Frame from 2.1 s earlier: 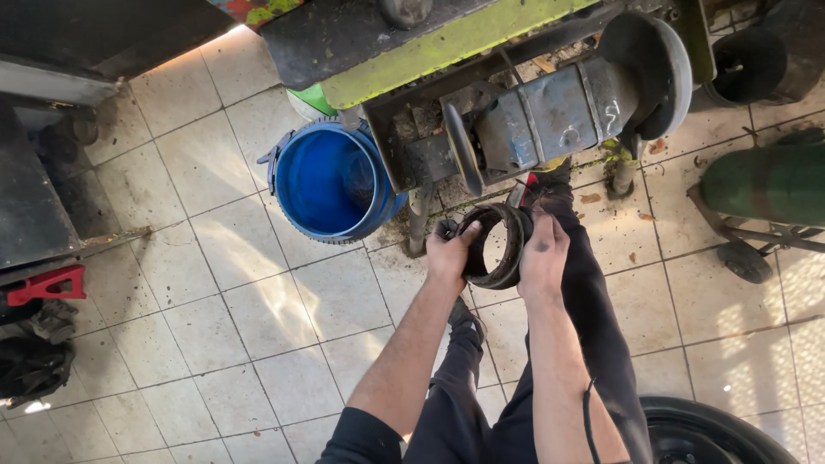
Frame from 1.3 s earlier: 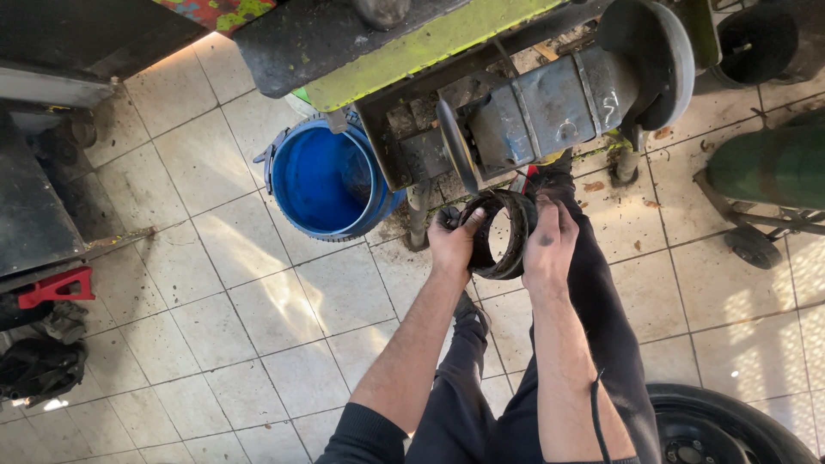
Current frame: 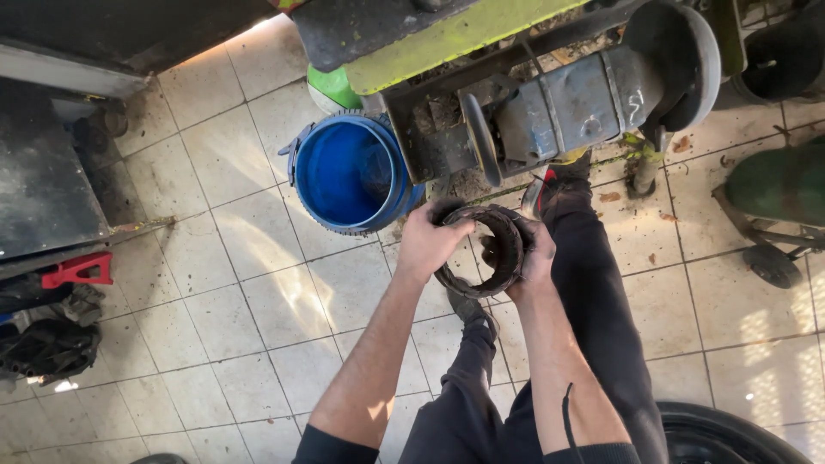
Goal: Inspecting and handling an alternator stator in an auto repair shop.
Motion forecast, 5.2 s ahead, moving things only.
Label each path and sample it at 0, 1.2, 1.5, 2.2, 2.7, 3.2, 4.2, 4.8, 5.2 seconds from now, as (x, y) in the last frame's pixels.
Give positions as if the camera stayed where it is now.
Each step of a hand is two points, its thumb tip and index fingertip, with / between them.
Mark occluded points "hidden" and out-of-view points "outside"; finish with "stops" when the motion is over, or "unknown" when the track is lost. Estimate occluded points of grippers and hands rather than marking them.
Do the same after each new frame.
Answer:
dark ring-shaped alternator stator: (480, 250) (480, 226) (480, 223) (480, 225) (477, 229) (470, 246) (492, 232) (489, 235) (486, 240)
left hand: (473, 221)/(460, 205) (445, 182)/(450, 196) (445, 178)/(449, 190) (444, 181)/(448, 193) (444, 189)/(448, 200) (438, 214)/(438, 214) (470, 201)/(464, 198) (469, 205)/(463, 198) (465, 213)/(452, 181)
right hand: (524, 215)/(502, 212) (539, 197)/(507, 188) (545, 194)/(509, 184) (550, 202)/(510, 190) (547, 203)/(523, 198) (533, 214)/(499, 191) (564, 205)/(534, 236) (556, 206)/(522, 223) (548, 208)/(512, 218)

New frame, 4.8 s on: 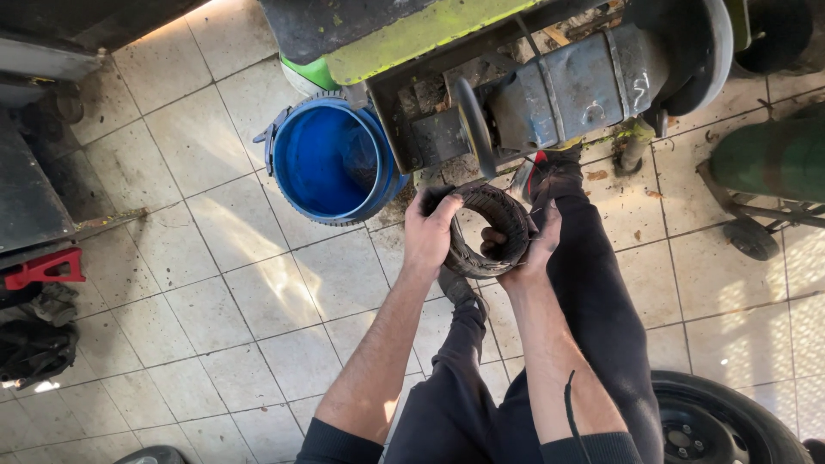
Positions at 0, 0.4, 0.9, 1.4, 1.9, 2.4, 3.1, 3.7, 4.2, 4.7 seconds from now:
dark ring-shaped alternator stator: (487, 231) (484, 236) (490, 239) (482, 225) (480, 230) (514, 222) (517, 219) (515, 220) (509, 225) (479, 233)
left hand: (466, 201)/(459, 193) (465, 212)/(448, 177) (480, 222)/(471, 183) (466, 196)/(463, 177) (455, 204)/(456, 184) (476, 200)/(473, 193) (487, 196)/(484, 190) (477, 201)/(477, 194) (473, 202)/(473, 196) (452, 192)/(450, 183)
right hand: (555, 198)/(521, 217) (546, 199)/(509, 211) (547, 204)/(500, 209) (538, 198)/(507, 204) (532, 200)/(511, 208) (553, 180)/(549, 201) (559, 176)/(558, 202) (560, 179)/(560, 207) (554, 186)/(550, 200) (519, 194)/(504, 205)

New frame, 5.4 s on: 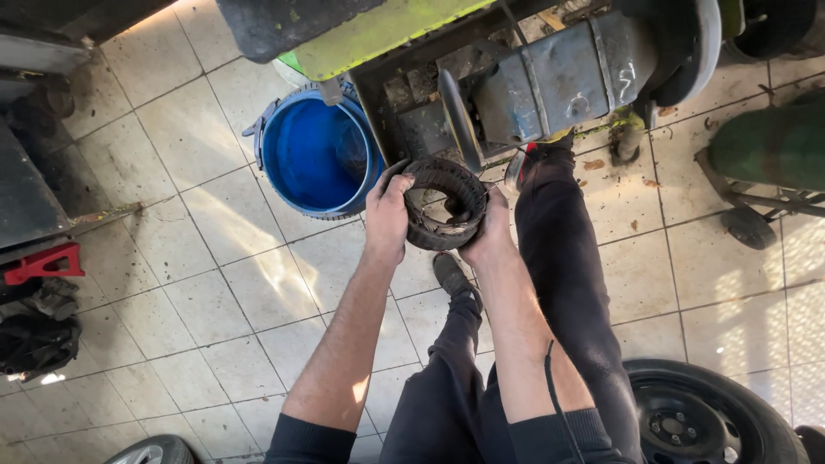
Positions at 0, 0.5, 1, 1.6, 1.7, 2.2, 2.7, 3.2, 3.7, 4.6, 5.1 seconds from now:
dark ring-shaped alternator stator: (442, 204) (435, 202) (435, 203) (431, 210) (432, 211) (428, 222) (433, 218) (446, 225) (479, 223) (469, 236) (462, 247)
left hand: (409, 180)/(411, 163) (400, 179)/(404, 160) (401, 183)/(401, 161) (400, 195)/(396, 164) (401, 197)/(397, 166) (400, 210)/(392, 177) (403, 205)/(396, 172) (424, 212)/(414, 196) (472, 229)/(460, 200) (449, 245)/(446, 231) (439, 255)/(437, 245)
right hand: (479, 179)/(466, 187) (474, 183)/(459, 190) (472, 184)/(456, 190) (471, 184)/(453, 190) (471, 186)/(452, 192) (467, 190)/(448, 197) (471, 188)/(452, 194) (485, 187)/(472, 196) (519, 173)/(508, 187) (483, 180)/(483, 195) (492, 192)/(478, 186)

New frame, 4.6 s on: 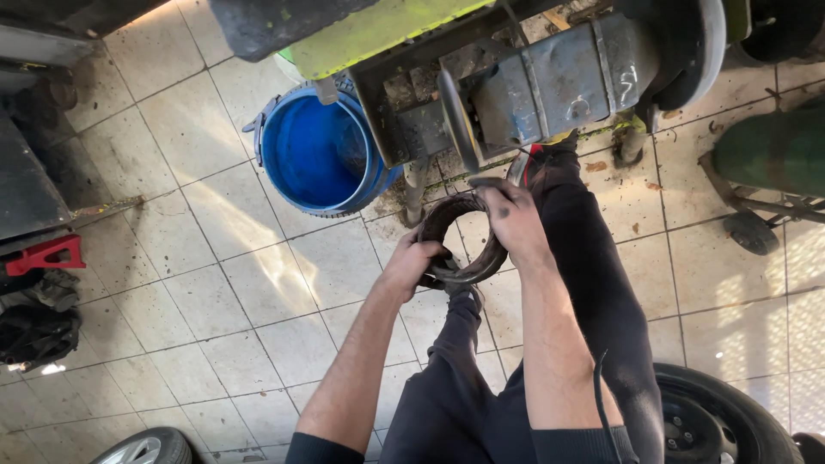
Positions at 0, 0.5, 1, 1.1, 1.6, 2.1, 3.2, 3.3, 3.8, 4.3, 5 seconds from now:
dark ring-shaped alternator stator: (464, 238) (457, 249) (475, 227) (474, 224) (465, 217) (455, 225) (454, 230) (459, 234) (472, 252) (489, 264) (478, 240)
left hand: (444, 247)/(442, 232) (434, 256)/(433, 247) (465, 237)/(453, 242) (465, 234)/(452, 241) (454, 231)/(441, 236) (443, 233)/(429, 235) (457, 246)/(421, 241) (456, 255)/(428, 253) (434, 219)/(430, 220) (485, 226)/(481, 218) (486, 202)/(479, 199)
right hand: (478, 183)/(478, 198) (487, 195)/(474, 189) (508, 183)/(499, 189) (512, 182)/(503, 185) (505, 177)/(498, 176) (502, 189)/(487, 172) (512, 188)/(490, 203) (515, 187)/(494, 212) (510, 203)/(480, 216) (529, 226)/(487, 224) (538, 213)/(476, 209)

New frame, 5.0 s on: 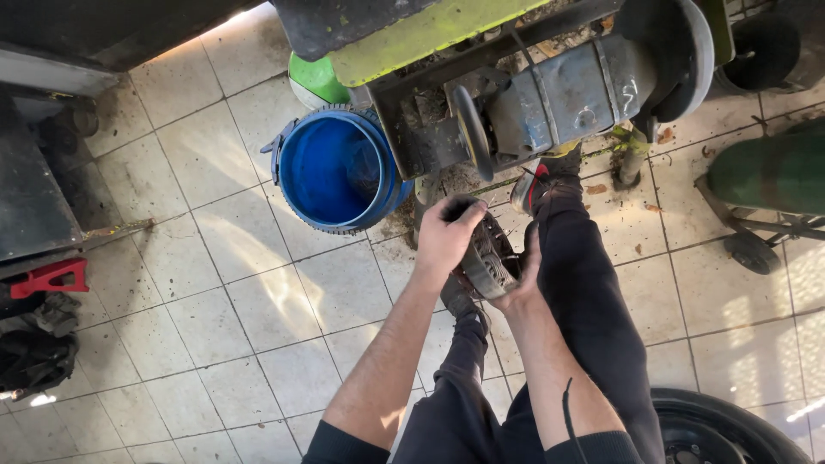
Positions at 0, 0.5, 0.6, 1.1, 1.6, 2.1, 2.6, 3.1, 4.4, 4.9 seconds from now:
dark ring-shaped alternator stator: (483, 251) (484, 243) (485, 243) (480, 237) (478, 248) (476, 249) (470, 270) (469, 273) (461, 236) (470, 231)
left hand: (492, 213)/(485, 211) (493, 208)/(487, 200) (492, 204)/(486, 197) (481, 191)/(478, 190) (474, 210)/(466, 203) (463, 210)/(465, 199) (458, 215)/(462, 216) (461, 227)/(461, 222) (421, 207)/(427, 212) (428, 197)/(436, 205)
right hand: (540, 226)/(480, 225) (546, 227)/(483, 225) (548, 226)/(484, 222) (548, 220)/(483, 217) (546, 215)/(486, 219) (540, 217)/(494, 225) (527, 219)/(478, 233) (523, 219)/(478, 238) (490, 222)/(489, 213) (497, 215)/(496, 205)

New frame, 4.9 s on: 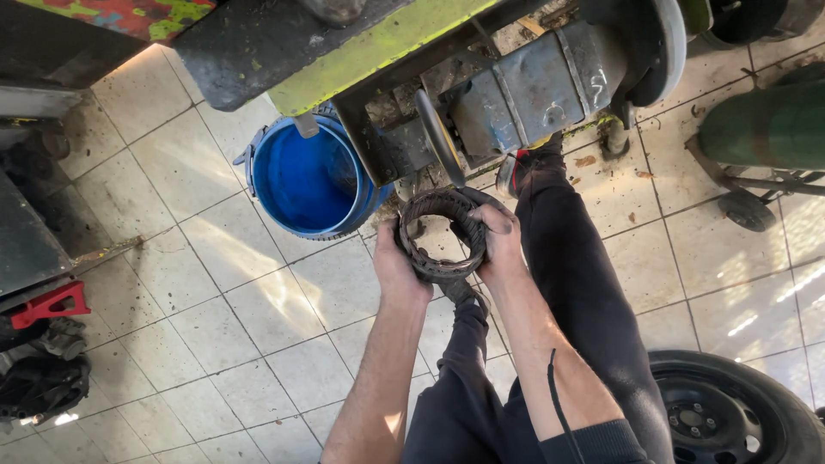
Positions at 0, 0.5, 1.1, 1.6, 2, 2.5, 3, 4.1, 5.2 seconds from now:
dark ring-shaped alternator stator: (443, 235) (443, 241) (445, 246) (449, 252) (454, 267) (451, 283) (456, 263) (456, 243) (456, 300)
left hand: (394, 207)/(403, 213) (395, 213)/(400, 227) (393, 223)/(399, 225) (402, 253)/(392, 247) (392, 246)/(403, 240) (434, 237)/(444, 247) (431, 218)/(435, 215) (434, 196)/(443, 191) (427, 286)/(429, 279)
right hand: (471, 213)/(470, 202) (473, 217)/(474, 207) (473, 222)/(468, 197) (479, 217)/(469, 199) (475, 252)/(468, 226) (470, 255)/(459, 235) (478, 223)/(464, 234) (477, 214)/(469, 219) (485, 276)/(479, 281)

